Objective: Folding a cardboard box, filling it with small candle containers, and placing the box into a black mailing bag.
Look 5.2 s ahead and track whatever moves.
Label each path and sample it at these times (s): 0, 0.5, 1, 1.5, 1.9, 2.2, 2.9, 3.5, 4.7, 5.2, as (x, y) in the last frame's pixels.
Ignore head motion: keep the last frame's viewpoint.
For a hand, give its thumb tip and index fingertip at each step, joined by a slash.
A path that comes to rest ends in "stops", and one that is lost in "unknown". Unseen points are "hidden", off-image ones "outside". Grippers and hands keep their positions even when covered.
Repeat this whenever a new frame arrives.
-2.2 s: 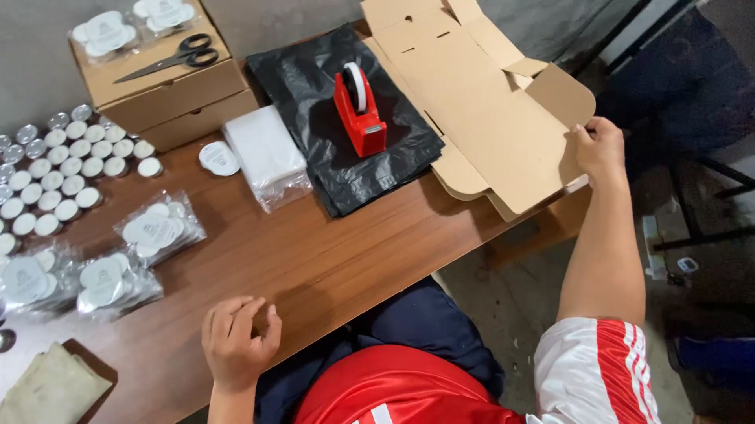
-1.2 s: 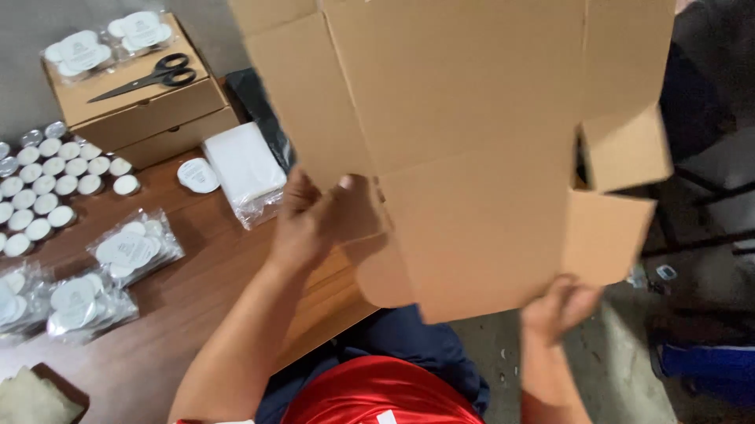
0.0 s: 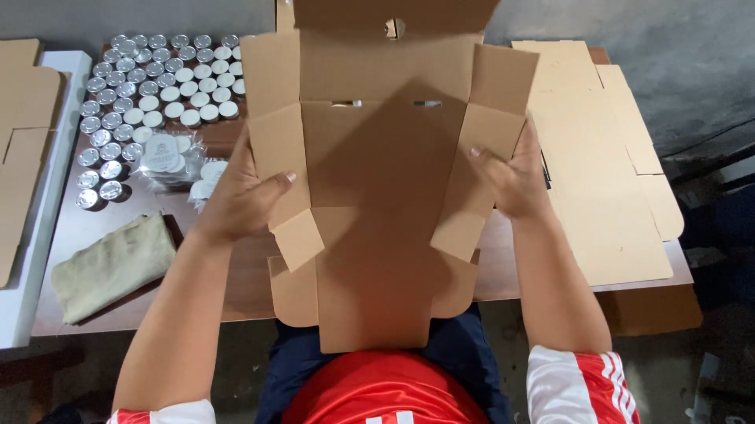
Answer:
brown cardboard folding box: (380, 177) (376, 185) (372, 194) (369, 213) (370, 220) (364, 218) (363, 222) (364, 225) (315, 208) (398, 243)
left hand: (293, 173)/(291, 114) (313, 168)/(319, 134) (322, 150)/(305, 115) (308, 164)/(304, 138) (319, 174)/(316, 149) (318, 166)/(311, 142) (305, 203)/(311, 140) (308, 161)/(315, 141) (224, 147)/(215, 125) (279, 234)/(275, 197)
right hand: (468, 146)/(488, 103) (448, 148)/(441, 126) (428, 147)/(429, 114) (415, 177)/(419, 136) (414, 166)/(413, 146) (404, 166)/(397, 141) (400, 181)/(406, 143) (407, 146)/(400, 143) (457, 304)/(432, 259) (529, 217)/(531, 192)

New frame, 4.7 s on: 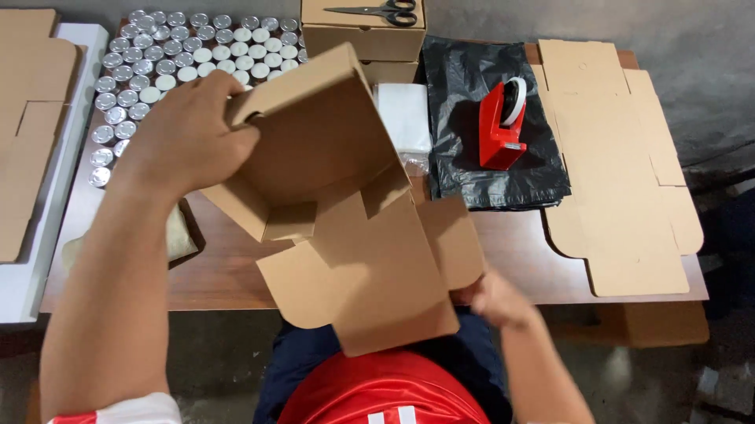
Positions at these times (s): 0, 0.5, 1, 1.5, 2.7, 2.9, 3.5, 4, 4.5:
brown cardboard folding box: (336, 200) (417, 241) (411, 251) (390, 255) stops
bagged tealight candle bundle: (280, 141) (280, 141) (280, 141) (280, 141) (318, 209) (320, 226) (326, 227) (324, 218) (318, 218)
left hand: (248, 132)/(239, 108) (298, 224)/(294, 186) (310, 265)/(300, 237) (307, 264)/(294, 224) stops
right hand: (472, 306)/(447, 258) (552, 222)/(555, 196) (481, 196)/(496, 169) (309, 175)/(288, 110) (343, 254)/(316, 190) (341, 256)/(322, 206) (343, 256)/(347, 205) (328, 251)/(348, 199) (289, 204)/(298, 154)

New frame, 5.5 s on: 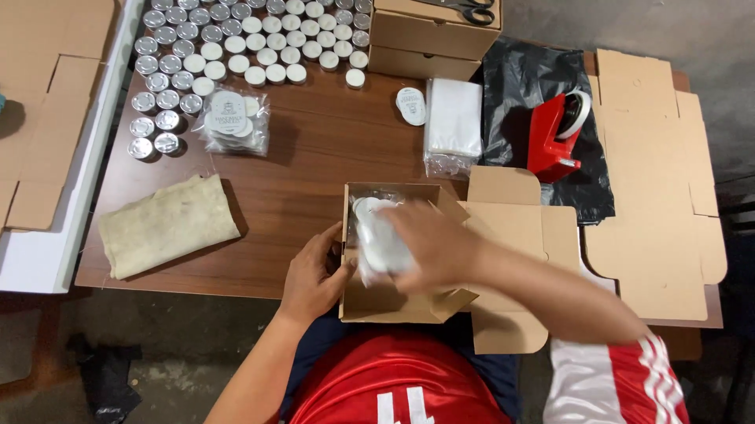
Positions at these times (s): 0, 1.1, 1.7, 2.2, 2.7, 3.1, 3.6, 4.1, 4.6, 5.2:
bagged tealight candle bundle: (382, 245) (374, 283) stops
clear bag of tealight candles: (232, 119) (232, 119) (232, 119) (232, 119) (238, 127) (413, 238) (419, 246) (420, 247) (380, 240) (382, 241)
right hand: (399, 282)/(374, 215) (414, 252)/(425, 241) (389, 213)/(421, 236) (241, 166)/(212, 76) (260, 165)/(232, 103) (431, 270)/(397, 193) (435, 279)/(409, 223) (418, 276)/(415, 226) (380, 279)/(377, 215) (471, 239)/(476, 208)

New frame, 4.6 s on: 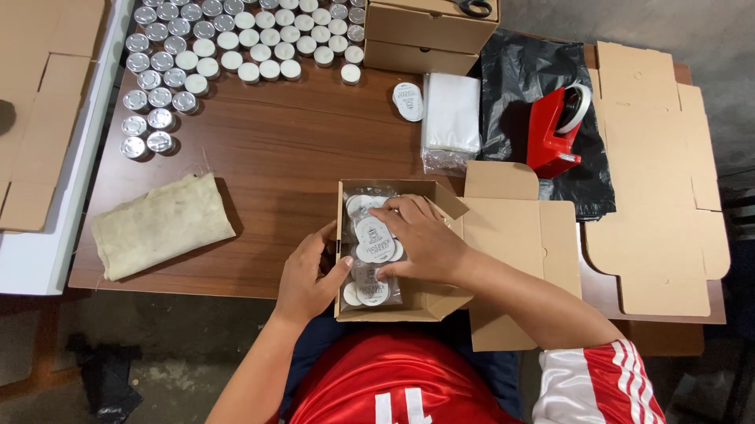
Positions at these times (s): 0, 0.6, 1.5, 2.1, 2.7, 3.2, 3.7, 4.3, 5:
clear bag of tealight candles: (376, 239) (378, 240) (370, 230) (380, 237) (380, 237) (380, 232) (378, 232) (379, 223) (381, 217)
clear bag of tealight candles: hidden (427, 246) (430, 250) (427, 262) (424, 277) (432, 248) (418, 223) (417, 229) (426, 226)
left hand: (349, 257)/(337, 221) (352, 256)/(336, 222) (406, 273)/(438, 227) (374, 247)/(334, 197) (364, 257)/(335, 199) (368, 267)/(380, 225) (360, 261)/(384, 221) (389, 256)/(413, 223) (393, 235)/(408, 227)
right hand: (377, 279)/(373, 214) (469, 237)/(474, 206) (451, 278)/(462, 234) (431, 263)/(436, 218) (426, 318)/(419, 250) (432, 278)/(430, 231) (426, 247)/(411, 210) (461, 226)/(451, 222) (451, 229)/(453, 214)

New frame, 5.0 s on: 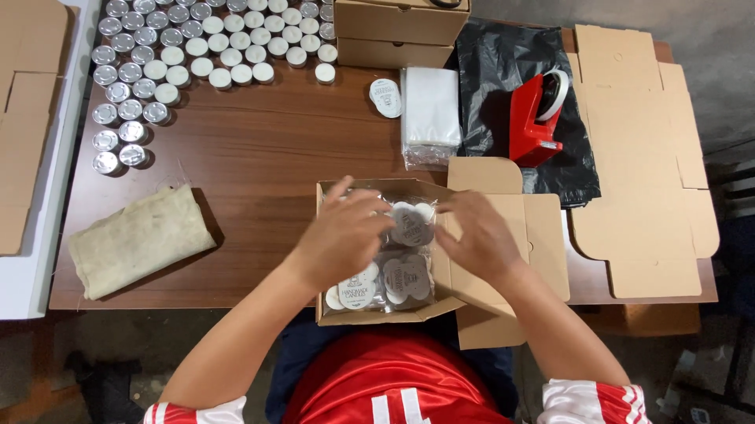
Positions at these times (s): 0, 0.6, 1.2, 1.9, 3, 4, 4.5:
clear bag of tealight candles: (363, 218) (351, 220) (347, 220) (335, 222) (330, 204) stops
clear bag of tealight candles: (410, 224) (403, 224) (409, 211) (370, 211) hidden hidden hidden
clear bag of tealight candles: (407, 279) (407, 279) (407, 279) (407, 279) (406, 279) (361, 207) (357, 266)
left hand: (376, 235)/(391, 226) (340, 232)/(339, 200) (337, 236)/(335, 210) (341, 251)/(337, 209) (357, 311)/(356, 267) (341, 278)/(329, 239) (315, 239)/(323, 195)
right hand: (435, 225)/(437, 210) (401, 251)/(413, 203) (410, 228)/(413, 199) (369, 213)/(374, 191) (414, 310)/(401, 250) (370, 242)/(363, 187) (354, 299)/(353, 247)

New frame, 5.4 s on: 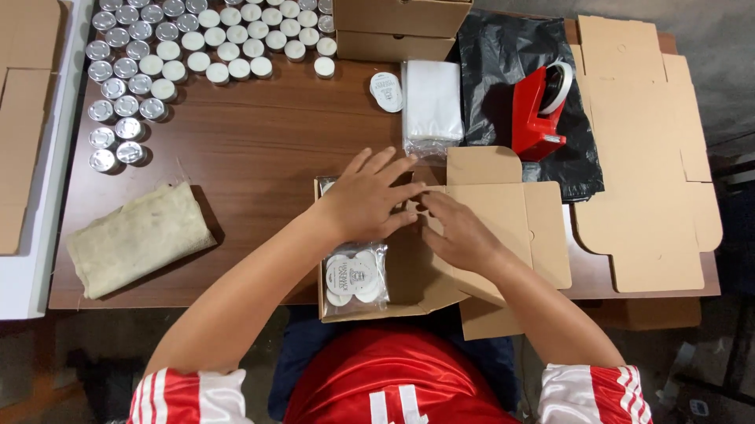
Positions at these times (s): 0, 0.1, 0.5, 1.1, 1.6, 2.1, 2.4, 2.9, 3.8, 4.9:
brown cardboard folding box: (413, 247) (412, 246) (412, 248) (412, 254) (411, 248) (401, 243) (387, 241) (368, 240) (352, 222) (365, 223)
left hand: (417, 217)/(422, 187) (421, 214)/(424, 189) (408, 221)/(415, 199) (408, 209)/(414, 198) (399, 194)/(408, 172) (364, 180)/(365, 164) (391, 221)/(401, 175) (341, 184)/(351, 164) (304, 165)/(312, 169) (321, 158)/(315, 169)
right hand: (422, 225)/(412, 197) (433, 227)/(424, 205) (434, 282)/(422, 254) (531, 275)/(564, 260) (466, 389)/(480, 252) (443, 339)/(444, 323) (448, 335)/(469, 282) (436, 340)/(435, 280) (377, 295)/(419, 219) (389, 287)/(419, 235)

